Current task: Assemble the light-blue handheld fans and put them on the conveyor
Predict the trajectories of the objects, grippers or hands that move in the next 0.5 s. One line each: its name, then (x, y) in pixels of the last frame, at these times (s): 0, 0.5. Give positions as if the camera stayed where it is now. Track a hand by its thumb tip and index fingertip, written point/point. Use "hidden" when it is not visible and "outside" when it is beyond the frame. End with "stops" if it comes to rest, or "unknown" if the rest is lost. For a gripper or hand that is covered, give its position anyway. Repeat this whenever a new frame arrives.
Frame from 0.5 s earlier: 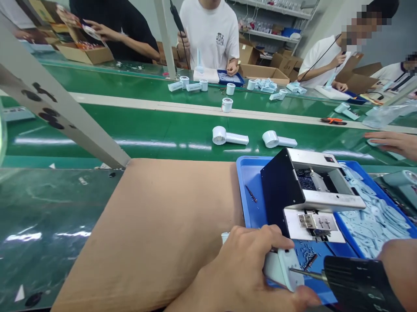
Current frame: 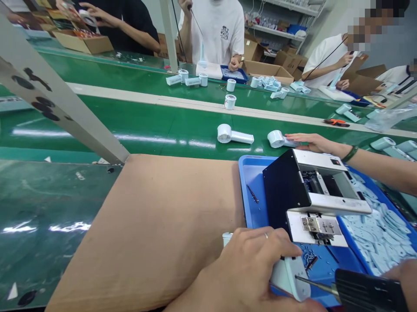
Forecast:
black electric screwdriver: (371, 293) outside
light-blue handheld fan: (283, 273) (273, 263)
left hand: outside/(298, 258) (311, 303)/(280, 238)
right hand: (293, 139)/(293, 136) outside

